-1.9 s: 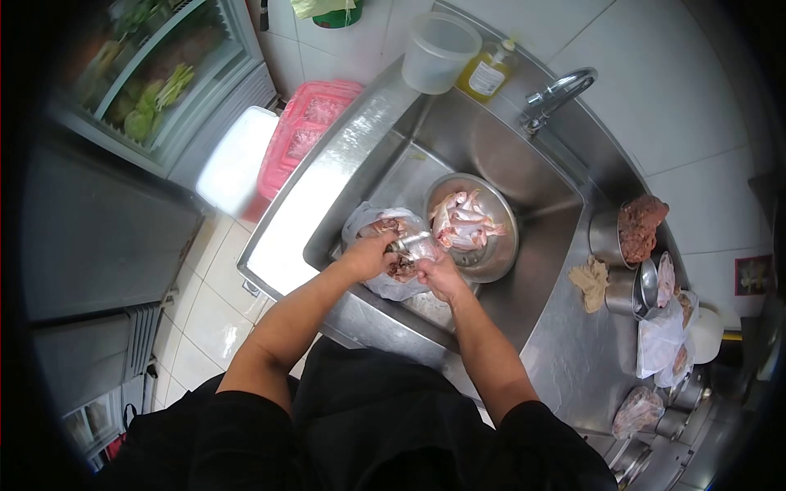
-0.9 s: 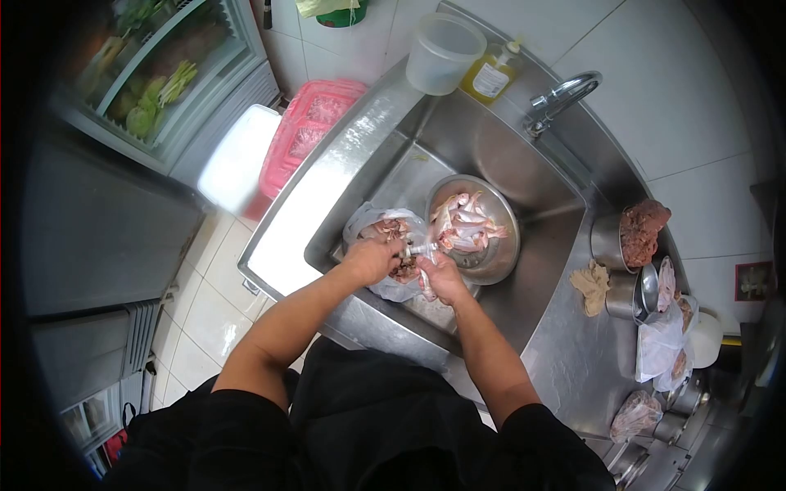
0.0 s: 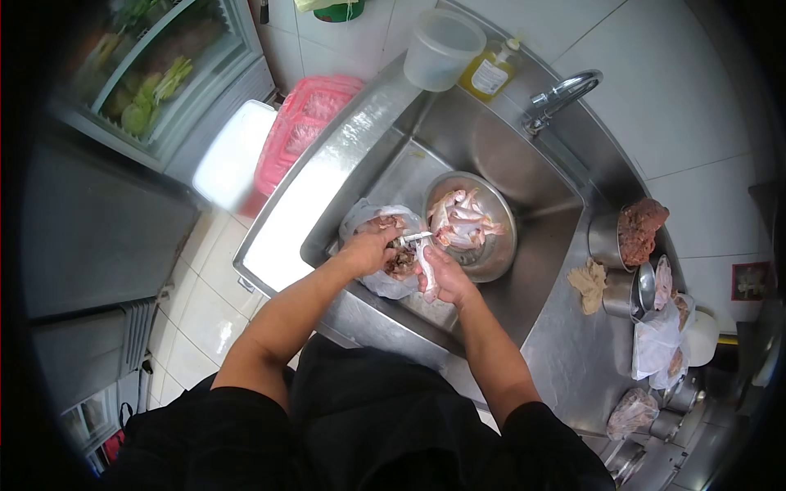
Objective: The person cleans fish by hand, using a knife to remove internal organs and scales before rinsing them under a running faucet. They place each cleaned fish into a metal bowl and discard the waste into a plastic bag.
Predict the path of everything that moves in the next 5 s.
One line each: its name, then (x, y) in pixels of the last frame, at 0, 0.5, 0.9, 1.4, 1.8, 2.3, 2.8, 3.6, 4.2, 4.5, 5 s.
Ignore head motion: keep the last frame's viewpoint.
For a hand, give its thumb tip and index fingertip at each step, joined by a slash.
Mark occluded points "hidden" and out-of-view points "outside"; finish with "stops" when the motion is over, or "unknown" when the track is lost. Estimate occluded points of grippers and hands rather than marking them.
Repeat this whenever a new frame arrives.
small black-handled scaling knife: (405, 239) (398, 226) (373, 204) (402, 219) (407, 241) (410, 246) (413, 269) (408, 252) (413, 266) (401, 232) (415, 255)
small silver-pink fish: (426, 266) (431, 265) (418, 228) (423, 241) (424, 247) (425, 252) (431, 246) (431, 253) (434, 250) (437, 242) (428, 243)
left hand: (393, 257)/(401, 237) (394, 246)/(391, 225) (376, 222)/(366, 206) (388, 239)/(389, 221) (392, 250)/(398, 232) (394, 254)/(403, 232) (399, 277)/(409, 263) (394, 265)/(401, 249) (395, 280)/(406, 263) (393, 251)/(393, 228) (402, 265)/(405, 248)
right hand: (425, 249)/(416, 248) (443, 239)/(419, 245) (422, 217)/(405, 221) (420, 241)/(422, 228) (420, 246)/(420, 238) (434, 247)/(423, 248) (441, 237)/(431, 238) (441, 239)/(429, 240) (437, 239)/(432, 236) (437, 249)/(439, 231) (425, 261)/(424, 243)

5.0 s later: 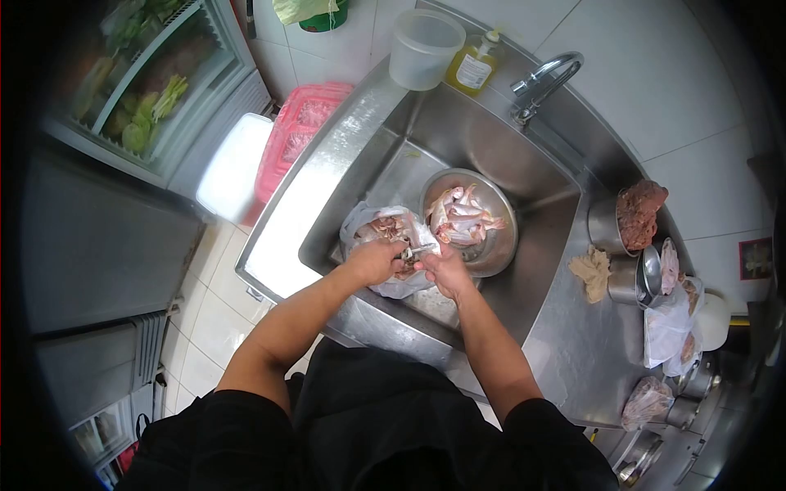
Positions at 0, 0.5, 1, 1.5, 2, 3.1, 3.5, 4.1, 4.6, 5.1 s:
small black-handled scaling knife: (411, 252) (407, 252) (408, 251) (395, 230) (410, 258) (404, 230) (421, 245) (399, 235) (393, 240) (384, 241)
small silver-pink fish: (424, 239) (421, 244) (418, 246) (424, 245) (429, 239) (430, 251) (435, 230) (441, 233) (440, 237) (404, 222)
left hand: (399, 263)/(402, 246) (396, 263)/(397, 247) (394, 263)/(398, 248) (389, 247)/(390, 229) (398, 270)/(405, 251) (399, 247)/(395, 225) (429, 261)/(416, 238) (420, 250)/(416, 239) (418, 247)/(419, 249) (407, 249)/(406, 243)
right hand: (422, 258)/(420, 240) (418, 261)/(416, 248) (416, 263)/(428, 238) (418, 262)/(417, 247) (434, 246)/(429, 237) (434, 245)/(425, 241) (436, 233)/(430, 224) (437, 232)/(444, 235) (438, 235)/(448, 240) (410, 248)/(414, 236)

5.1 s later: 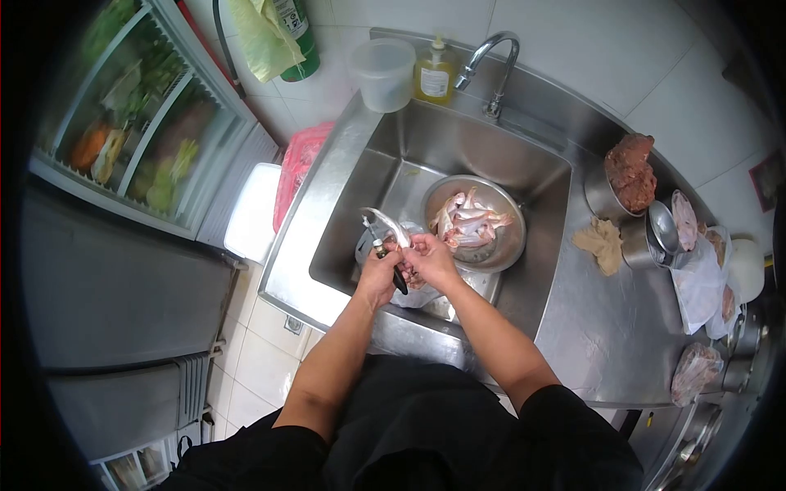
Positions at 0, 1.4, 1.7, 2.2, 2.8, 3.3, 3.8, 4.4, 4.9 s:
small black-handled scaling knife: (379, 248) (391, 242) (398, 246) (389, 250) (399, 246) (367, 231) (377, 239) (374, 241) (375, 221)
small silver-pink fish: (394, 228) (415, 247) (422, 241) (421, 245) (421, 243) (388, 254) (395, 250) (391, 250) (400, 242)
left hand: (400, 252)/(400, 247) (405, 259)/(394, 250) (411, 261)/(401, 253) (407, 260)/(404, 257) (410, 259)/(400, 253) (377, 249)/(367, 243) (392, 257)/(387, 252) (384, 257)/(379, 254) (396, 234)/(391, 234)
right hand: (403, 251)/(407, 240) (410, 257)/(409, 261) (414, 254)/(413, 259) (411, 260)/(410, 261) (416, 263)/(420, 261) (420, 274)/(424, 276) (398, 257)/(405, 248) (400, 263)/(401, 267) (417, 275)/(423, 268)

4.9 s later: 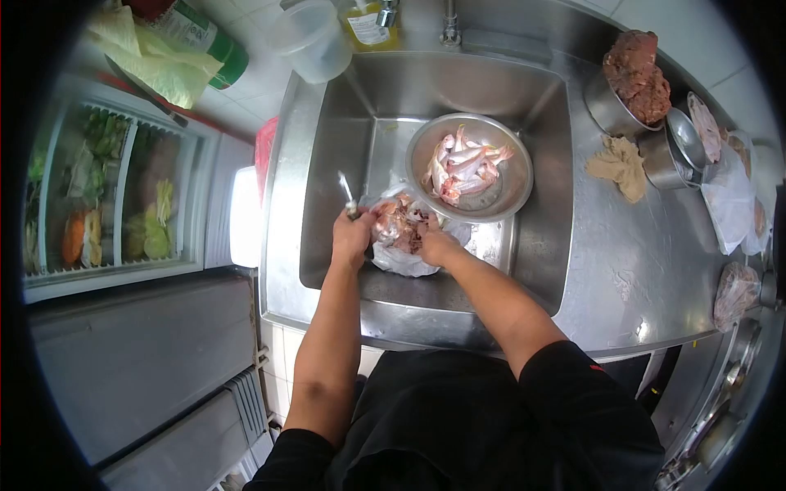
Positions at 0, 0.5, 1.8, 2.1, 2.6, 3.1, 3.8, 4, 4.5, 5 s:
small black-handled scaling knife: (351, 205) (322, 225) (308, 254) (306, 249) (311, 242) (313, 235) (372, 221) (377, 218) (399, 231) (379, 212)
small silver-pink fish: hidden hidden hidden hidden hidden (447, 259) (413, 236) (414, 235) (416, 230) (416, 226)
left hand: (377, 212)/(374, 212) (345, 225)/(329, 212) (326, 255)/(303, 232) (325, 251)/(302, 230) (327, 243)/(305, 230) (328, 240)/(306, 231) (372, 236)/(363, 227) (373, 236)/(368, 222) (394, 249)/(389, 236) (383, 232)/(381, 212)
right hand: (420, 243)/(425, 232) (403, 243)/(410, 232) (370, 232)/(371, 223) (364, 226)/(374, 217) (387, 233)/(393, 223) (433, 261)/(433, 254) (404, 238)/(403, 232) (408, 232)/(406, 226) (412, 225)/(409, 226) (417, 219)/(413, 225)

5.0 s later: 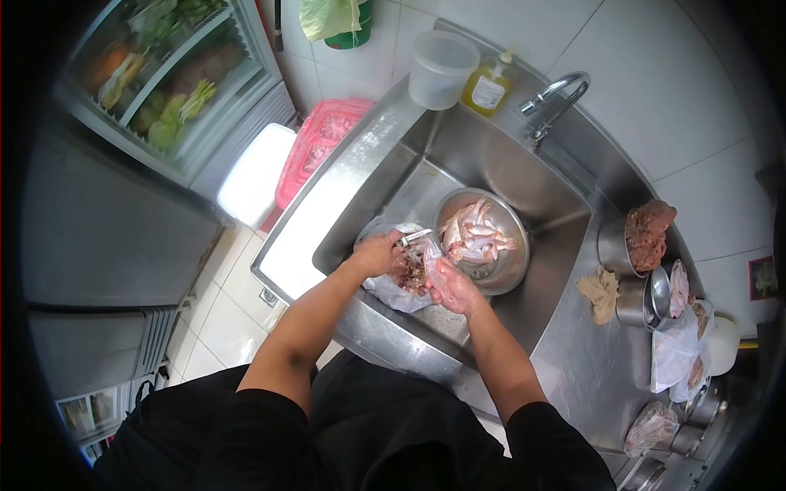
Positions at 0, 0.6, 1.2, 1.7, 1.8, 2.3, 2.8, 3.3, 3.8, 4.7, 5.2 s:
small black-handled scaling knife: (408, 238) (416, 265) (416, 268) (420, 250) (414, 243) (410, 252) (409, 256) (412, 258) (406, 245) (417, 269) (421, 272)
left hand: (404, 257)/(408, 239) (405, 276)/(409, 262) (408, 280)/(411, 269) (407, 268)/(408, 252) (405, 257)/(405, 240) (403, 266)/(403, 253) (403, 268)/(403, 254) (405, 271)/(404, 259) (402, 260)/(398, 244) (410, 275)/(403, 267) (413, 280)/(418, 267)
right hand: (439, 261)/(432, 264) (444, 259)/(434, 264) (449, 252)/(438, 251) (442, 253)/(436, 250) (435, 260)/(433, 252) (417, 283)/(424, 268) (416, 283)/(426, 264) (420, 281)/(431, 260) (426, 273)/(426, 263) (430, 269)/(430, 256) (425, 279)/(426, 259)

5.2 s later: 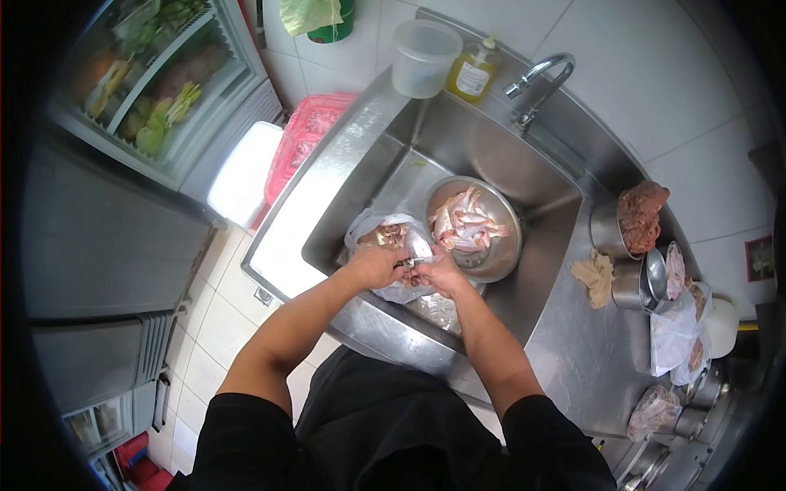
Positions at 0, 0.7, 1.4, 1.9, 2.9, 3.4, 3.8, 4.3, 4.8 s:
small black-handled scaling knife: (411, 261) (413, 259) (416, 247) (414, 250) (405, 235) (411, 254) (402, 242) (406, 242) (399, 223)
left hand: (403, 270)/(408, 256) (403, 266)/(401, 258) (405, 251)/(402, 243) (400, 251)/(398, 242) (400, 247)/(397, 236) (398, 261)/(396, 249) (396, 255)/(395, 238) (398, 257)/(395, 241) (414, 248)/(406, 236)
right hand: (415, 268)/(417, 249) (422, 259)/(424, 245) (427, 252)/(428, 241) (430, 253)/(431, 240) (426, 252)/(424, 244) (428, 252)/(425, 244) (423, 256)/(418, 248) (428, 255)/(423, 247) (415, 260)/(416, 246)

